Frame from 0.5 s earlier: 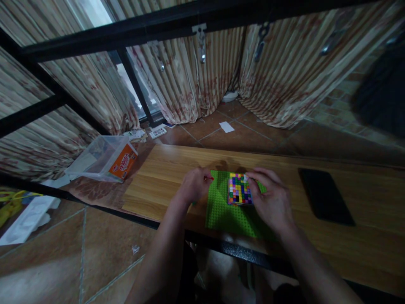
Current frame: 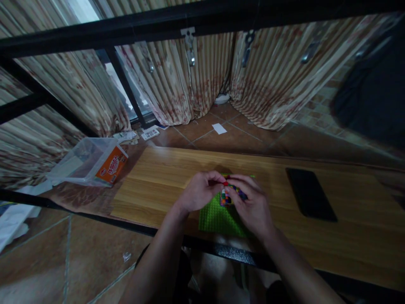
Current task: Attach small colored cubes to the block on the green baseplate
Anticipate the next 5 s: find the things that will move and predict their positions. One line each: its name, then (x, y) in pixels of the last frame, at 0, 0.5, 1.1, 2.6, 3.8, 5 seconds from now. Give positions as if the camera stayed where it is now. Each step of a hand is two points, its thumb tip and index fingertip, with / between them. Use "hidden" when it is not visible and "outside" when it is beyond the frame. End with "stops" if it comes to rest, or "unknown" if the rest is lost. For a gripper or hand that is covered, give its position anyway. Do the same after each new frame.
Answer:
small red cube: (225, 183) (247, 178) (230, 177) hidden hidden hidden
left hand: (223, 187)/(226, 187) (219, 181)/(221, 181) (222, 183)/(226, 181) (227, 190)/(234, 183) (186, 187)/(191, 185) (220, 181)/(222, 181)
right hand: (228, 187)/(224, 184) (248, 176)/(246, 177) (233, 179)/(230, 181) (233, 177)/(232, 176) (240, 174)/(239, 174) (233, 181)/(228, 176)

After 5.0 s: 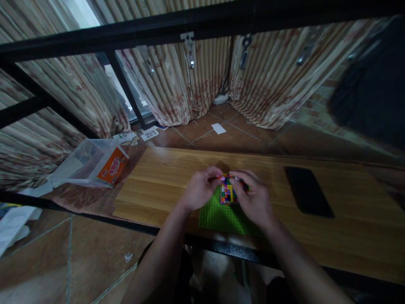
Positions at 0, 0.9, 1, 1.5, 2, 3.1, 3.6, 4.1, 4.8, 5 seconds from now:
small pink cube: (223, 179) (237, 176) (236, 175) (229, 177) (228, 177) hidden hidden hidden hidden hidden
left hand: (220, 180)/(222, 180) (213, 179)/(218, 177) (211, 179)/(218, 178) (219, 185)/(229, 179) (221, 185)/(232, 180) (218, 182)/(226, 176) (220, 183)/(228, 174) (226, 185)/(231, 173) (218, 180)/(226, 179) (219, 180)/(228, 180)

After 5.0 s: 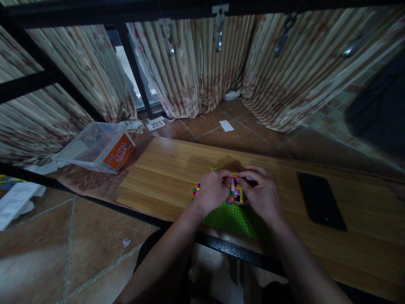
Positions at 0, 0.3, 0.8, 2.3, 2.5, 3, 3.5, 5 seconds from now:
left hand: (229, 178)/(237, 178) (231, 180)/(238, 178) (231, 181)/(239, 179) (199, 185)/(202, 187) (200, 188)/(203, 189) (203, 184)/(201, 183) (228, 182)/(226, 183) (226, 184)/(236, 180)
right hand: (239, 177)/(237, 177) (240, 176)/(239, 176) (238, 176)/(238, 175) (243, 173)/(239, 172) (249, 172)/(245, 171) (251, 182)/(247, 181) (240, 185)/(233, 177) (234, 173)/(230, 175)

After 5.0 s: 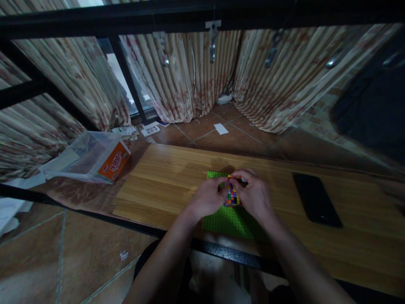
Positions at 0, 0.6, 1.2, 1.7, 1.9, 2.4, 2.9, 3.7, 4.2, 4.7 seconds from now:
small green cube: hidden hidden hidden (238, 181) (240, 181) (262, 183) (255, 185) (251, 184) (250, 185) hidden
small purple cube: hidden hidden hidden (235, 182) (236, 181) (225, 180) (228, 182) (234, 183) (246, 186) hidden
left hand: (226, 189)/(235, 185) (224, 188)/(235, 184) (233, 187)/(240, 178) (234, 185)/(242, 181) (233, 184)/(239, 182) (225, 182)/(230, 182) (226, 183)/(232, 183) (230, 184)/(235, 183) (245, 186)/(250, 186) (246, 183)/(250, 182)
right hand: (232, 178)/(229, 180) (234, 181)/(226, 181) (238, 186)/(231, 183) (241, 185)/(234, 181) (246, 183)/(238, 180) (263, 183)/(259, 184) (255, 184)/(253, 186) (251, 185)/(249, 179) (252, 184)/(248, 179) (257, 177)/(250, 181)

